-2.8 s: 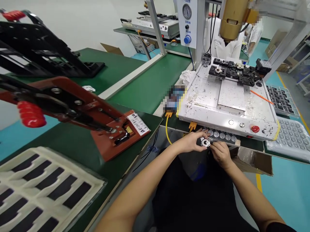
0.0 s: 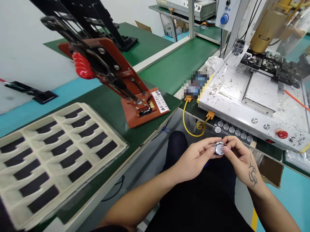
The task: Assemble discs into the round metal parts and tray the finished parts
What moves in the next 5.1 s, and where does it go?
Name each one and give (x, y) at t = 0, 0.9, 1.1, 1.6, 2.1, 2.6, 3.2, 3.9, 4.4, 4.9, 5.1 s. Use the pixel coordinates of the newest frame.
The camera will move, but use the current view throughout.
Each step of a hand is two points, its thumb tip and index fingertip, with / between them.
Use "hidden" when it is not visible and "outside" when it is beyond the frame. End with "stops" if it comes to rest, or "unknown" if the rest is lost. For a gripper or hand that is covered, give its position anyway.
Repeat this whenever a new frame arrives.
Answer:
round metal watch case: (218, 149) (215, 147) (217, 140) (210, 140) (207, 141) (197, 121) (168, 104) (151, 104) (147, 109) stops
small silver disc: (219, 149) (216, 146) (217, 139) (209, 141) (205, 144) (186, 129) (152, 108) (139, 105) (119, 114) (119, 114) hidden
round metal watch case with back disc: hidden hidden hidden hidden hidden hidden (128, 112) (110, 114) outside outside outside
red-handled toggle press lever: (83, 66) (83, 66) (83, 66) (83, 66) (83, 66) (82, 62) outside outside outside hidden outside
left hand: (219, 149)/(225, 140) (215, 151)/(219, 136) (215, 147)/(215, 130) (211, 146)/(211, 141) (207, 144)/(207, 144) (102, 68)/(106, 88) outside/(25, 21) (127, 118)/(126, 112) (57, 149)/(61, 134) (53, 170)/(51, 151) (54, 169)/(51, 153)
right hand: (224, 147)/(226, 153) (219, 148)/(218, 143) (218, 143)/(218, 143) (212, 142)/(212, 141) (207, 150)/(205, 134) (196, 132)/(193, 117) (162, 111)/(164, 102) (147, 109)/(147, 104) (135, 97)/(145, 98) unknown

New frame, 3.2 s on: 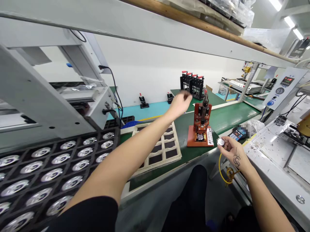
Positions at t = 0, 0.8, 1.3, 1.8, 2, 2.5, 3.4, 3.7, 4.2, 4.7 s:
round metal watch case: (221, 142) (205, 136) (201, 138) (201, 138) (201, 138) (201, 138) (201, 138) (201, 138) hidden hidden
small silver disc: (221, 142) (204, 135) (197, 137) (197, 137) hidden hidden hidden hidden hidden hidden
round metal watch case with back disc: (201, 137) (193, 135) (175, 138) (180, 147) (179, 147) (181, 149) (197, 173) (199, 184) (189, 198) outside
red-handled toggle press lever: (205, 93) (205, 93) (205, 93) (208, 90) (207, 105) (205, 117) (207, 115) stops
left hand: (193, 96)/(194, 98) (194, 140)/(194, 136) (177, 143)/(179, 137) (181, 152)/(185, 144) (180, 153)/(184, 145) (182, 155)/(186, 146) (198, 177)/(201, 165) (203, 196)/(201, 170) (191, 200)/(187, 190) outside
right hand: (219, 145)/(219, 139) (203, 139)/(203, 135) (204, 130)/(207, 132) (213, 83)/(202, 89) (210, 99)/(203, 104) (205, 121)/(201, 117) (202, 166)/(198, 164) (204, 175)/(199, 172) (201, 187)/(195, 183) (206, 186)/(204, 181)

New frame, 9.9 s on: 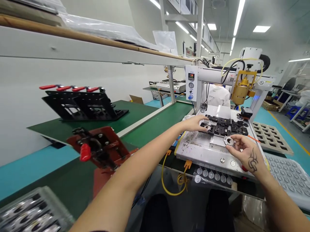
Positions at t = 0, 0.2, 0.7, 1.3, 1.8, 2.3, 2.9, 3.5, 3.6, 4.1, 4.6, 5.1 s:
round metal watch case: (204, 125) (207, 127) (201, 117) (183, 137) (180, 170) (193, 187) (193, 186) (196, 188) (195, 190) (189, 195) (188, 197) (186, 199)
small silver disc: (198, 179) (198, 179) (198, 179) (198, 179) (198, 179) (199, 179) (208, 185) (218, 191) (216, 192) (208, 194) (204, 201) (204, 200)
round metal watch case: (229, 141) (238, 142) (208, 126) (204, 128) (200, 126) (200, 126) (200, 126) (200, 126) (200, 126) (200, 126) hidden hidden
left hand: (207, 130)/(209, 121) (207, 131)/(208, 127) (202, 122)/(202, 116) (187, 143)/(187, 132) (183, 178)/(182, 162) (195, 197)/(194, 186) (195, 196)/(195, 185) (199, 200)/(199, 185) (198, 202)/(197, 186) (191, 201)/(194, 186) (188, 198)/(195, 187) (186, 199)/(194, 187)
right hand: (227, 146)/(230, 140) (235, 146)/(238, 140) (208, 130)/(211, 127) (206, 128)/(208, 128) (262, 163)/(267, 163) (204, 183)/(199, 179) (202, 183)/(198, 180) (217, 188)/(217, 188) (215, 188)/(215, 187) (208, 190)/(210, 192) (205, 196)/(208, 205) (203, 195)/(208, 204)

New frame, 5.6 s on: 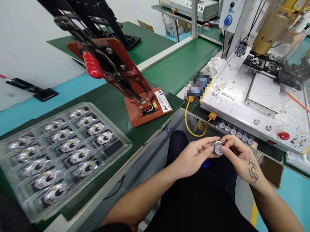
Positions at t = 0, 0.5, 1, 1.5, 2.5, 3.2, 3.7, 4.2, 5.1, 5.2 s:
round metal watch case: hidden hidden hidden hidden hidden hidden (139, 108) (135, 107) outside outside
small silver disc: hidden hidden hidden hidden hidden hidden (139, 108) (135, 107) outside outside
round metal watch case: (217, 148) (218, 149) (218, 146) (218, 141) (206, 145) hidden (136, 110) (127, 103) (85, 122) (85, 122)
small silver disc: (218, 148) (218, 149) (218, 146) (219, 141) (206, 146) (137, 135) (145, 108) (133, 102) (93, 119) (93, 119)
red-handled toggle press lever: (92, 65) (92, 65) (92, 65) (92, 65) (92, 65) (68, 54) hidden hidden hidden hidden
left hand: (217, 148)/(222, 138) (218, 149)/(223, 140) (218, 152)/(223, 141) (218, 146)/(216, 134) (209, 143)/(209, 143) (96, 17)/(81, 61) (110, 90)/(110, 91) (143, 113)/(143, 109) (26, 134)/(37, 107) (26, 140)/(37, 112)
right hand: (222, 147)/(225, 153) (222, 146)/(224, 153) (221, 147)/(227, 153) (220, 140)/(219, 142) (209, 149)/(207, 134) (185, 120)/(183, 105) (167, 110)/(165, 103) (153, 107)/(154, 102) unknown

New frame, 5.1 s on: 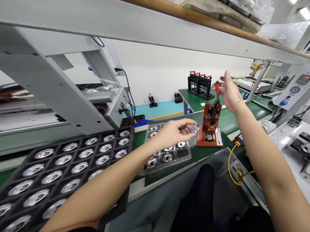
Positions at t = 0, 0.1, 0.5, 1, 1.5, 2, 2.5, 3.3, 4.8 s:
round metal watch case: (194, 128) (192, 131) (200, 140) (214, 150) (214, 169) outside hidden hidden hidden
small silver disc: (194, 128) (192, 131) (200, 140) (214, 150) hidden hidden hidden hidden hidden
round metal watch case: (168, 157) (168, 157) (168, 157) (168, 157) (168, 157) (168, 157) (168, 157) (188, 149) outside
red-handled toggle press lever: (217, 87) (221, 93) (217, 117) stops
left hand: (194, 135)/(196, 126) (193, 137)/(196, 127) (199, 145)/(204, 136) (212, 155)/(217, 146) (220, 177)/(216, 164) outside unknown
right hand: (230, 74)/(214, 78) (226, 83)/(213, 85) (222, 121)/(212, 121) (224, 147)/(216, 145) (218, 170)/(215, 166) (215, 190)/(213, 183) (217, 194)/(215, 189) (231, 191)/(226, 190) outside

